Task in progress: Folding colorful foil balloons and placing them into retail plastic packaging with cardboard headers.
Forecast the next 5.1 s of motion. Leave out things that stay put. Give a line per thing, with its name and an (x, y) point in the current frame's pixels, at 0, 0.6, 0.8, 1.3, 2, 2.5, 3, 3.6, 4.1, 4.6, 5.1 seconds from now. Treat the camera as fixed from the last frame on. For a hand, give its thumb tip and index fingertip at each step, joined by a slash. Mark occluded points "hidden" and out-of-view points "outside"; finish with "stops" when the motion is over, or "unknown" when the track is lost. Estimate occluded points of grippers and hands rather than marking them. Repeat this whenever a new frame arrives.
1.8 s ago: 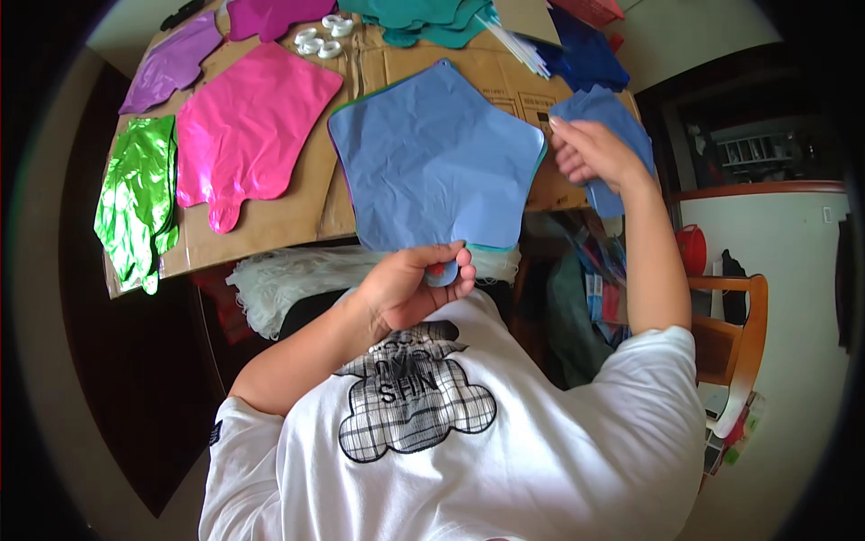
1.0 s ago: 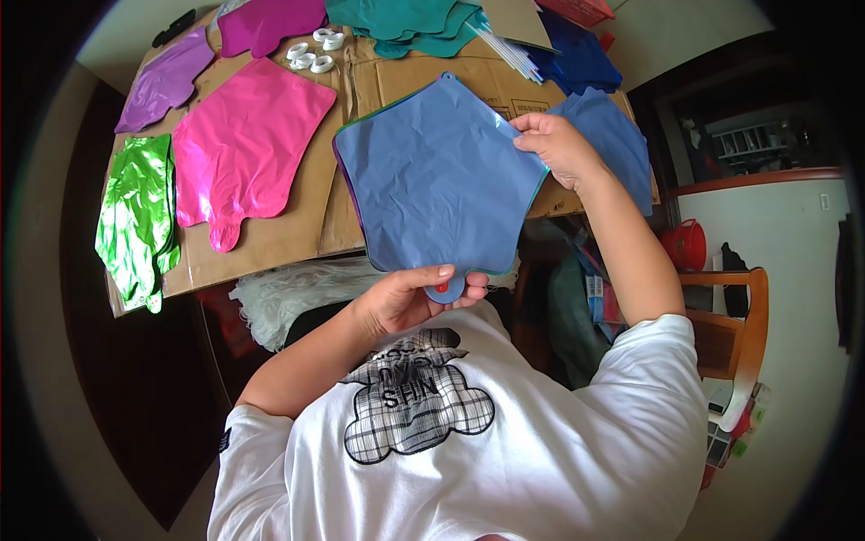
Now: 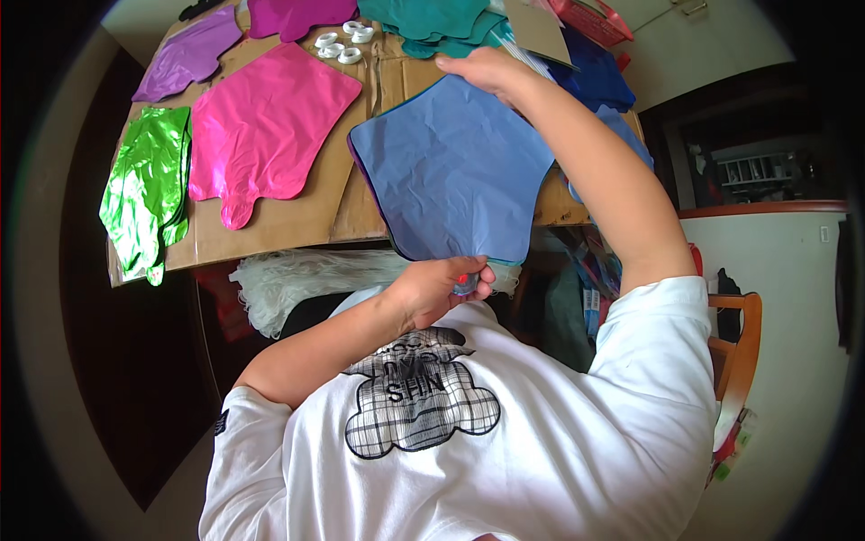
right hand: (441, 69)/(455, 81) (457, 69)/(454, 69) (438, 60)/(447, 66) (472, 82)/(468, 88) (465, 81)/(464, 83) (455, 73)/(452, 74) (448, 64)/(450, 67) (452, 84)/(441, 78) (451, 82)/(440, 80) (457, 79)/(445, 78) (461, 83)/(449, 82)

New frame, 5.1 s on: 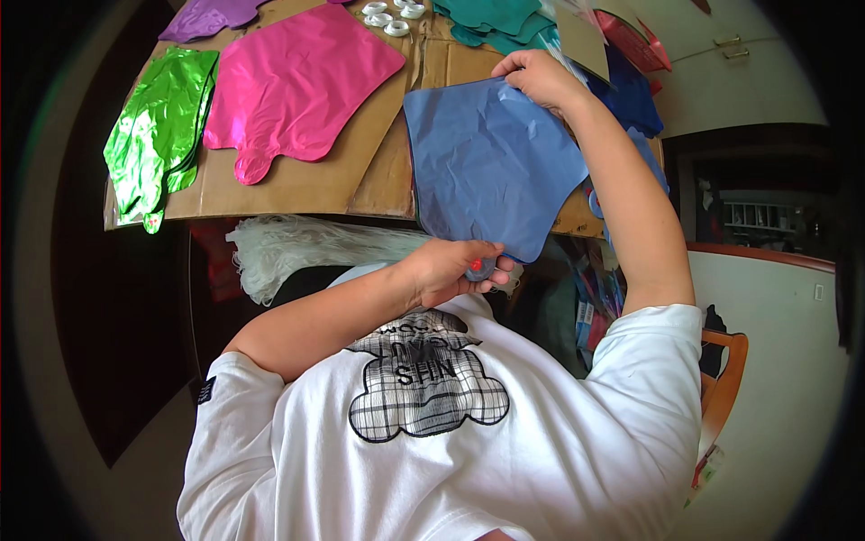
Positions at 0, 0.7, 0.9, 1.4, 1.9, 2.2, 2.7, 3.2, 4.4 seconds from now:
stack of star foil balloons, blue and pink outer layers: (491, 165) (489, 173) (502, 198) (511, 159) (504, 169) (508, 167) (510, 163) (515, 164) (479, 172)
left hand: (500, 242)/(505, 256) (500, 234)/(504, 246) (510, 238)/(511, 250) (503, 230)/(505, 243) (503, 230)/(514, 248) (449, 244)/(451, 237) (462, 176)/(477, 119) (462, 173)/(482, 117) (495, 263)/(502, 273)
right hand: (507, 80)/(495, 77) (454, 108)/(413, 98) (446, 176)/(430, 182) (466, 93)/(451, 90) (498, 131)/(491, 125) (496, 134)/(489, 126) (513, 132)/(512, 123) (562, 221)/(546, 250) (521, 244)/(509, 254)

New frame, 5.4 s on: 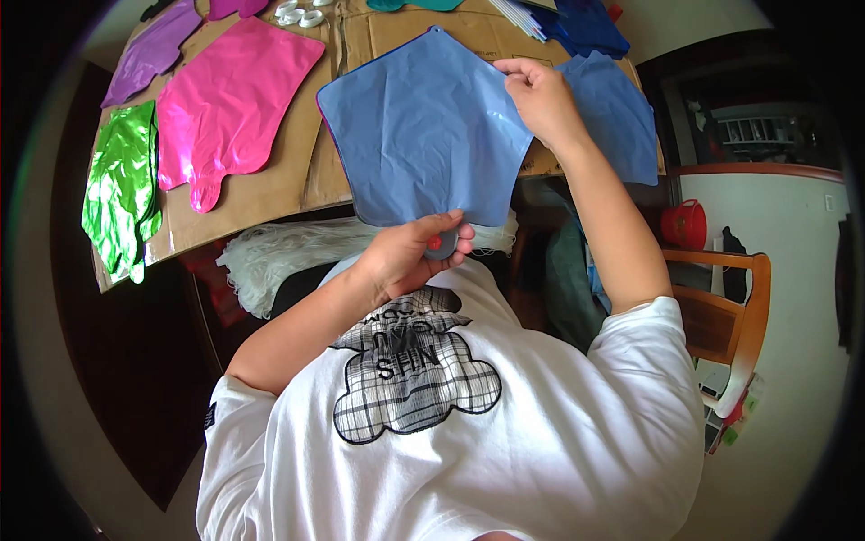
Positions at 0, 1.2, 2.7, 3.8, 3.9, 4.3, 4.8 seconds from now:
stack of star foil balloons, blue and pink outer layers: (426, 133) (448, 144) (450, 115) (450, 122) (450, 124) (450, 122) (456, 117)
left hand: (453, 213)/(463, 225) (466, 208)/(467, 216) (467, 195)/(469, 202) (399, 98)/(405, 78) (399, 111)/(402, 79) (402, 160)/(409, 72) (404, 166)/(406, 75)
right hand: (510, 78)/(497, 67) (375, 144)/(373, 150) (443, 88)/(432, 82) (436, 100)/(422, 97) (439, 100)/(428, 97) (454, 100)/(443, 87) (530, 155)/(501, 179)

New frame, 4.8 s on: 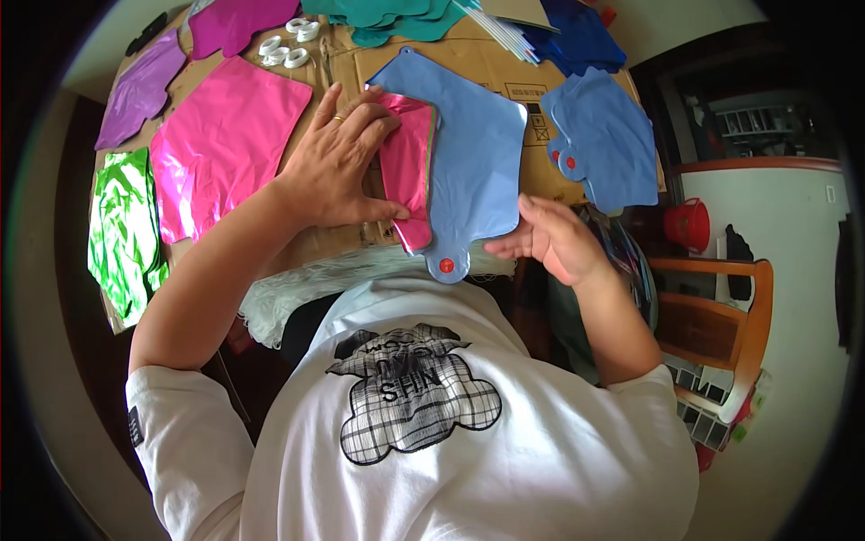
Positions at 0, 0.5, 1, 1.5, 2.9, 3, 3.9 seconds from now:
stack of star foil balloons, blue and pink outer layers: (449, 160) (443, 156) (413, 154) (402, 167) (447, 165) (447, 168) (420, 157)
left hand: (400, 211)/(396, 117) (401, 211)/(395, 112) (403, 207)/(397, 95) (403, 206)/(397, 100) (403, 213)/(398, 85) stops
right hand: (524, 196)/(497, 219) (495, 126)/(503, 130) (422, 157)/(427, 149) (405, 145)/(412, 143) (480, 226)/(493, 226) (480, 226)/(490, 223) (448, 215)/(446, 185)

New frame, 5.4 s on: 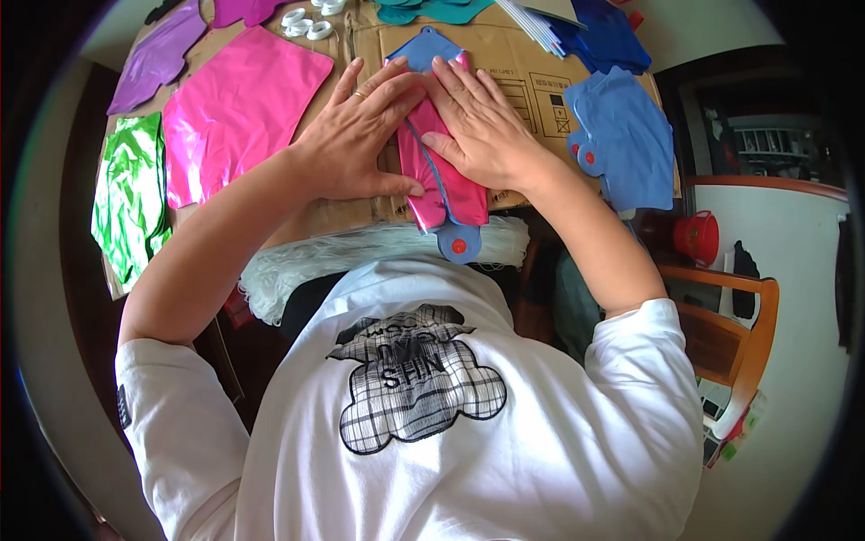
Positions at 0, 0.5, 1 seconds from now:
left hand: (415, 185)/(426, 87) (417, 187)/(429, 111) (420, 169)/(424, 112)
right hand: (426, 137)/(431, 74) (437, 172)/(455, 93) (506, 110)/(504, 99)

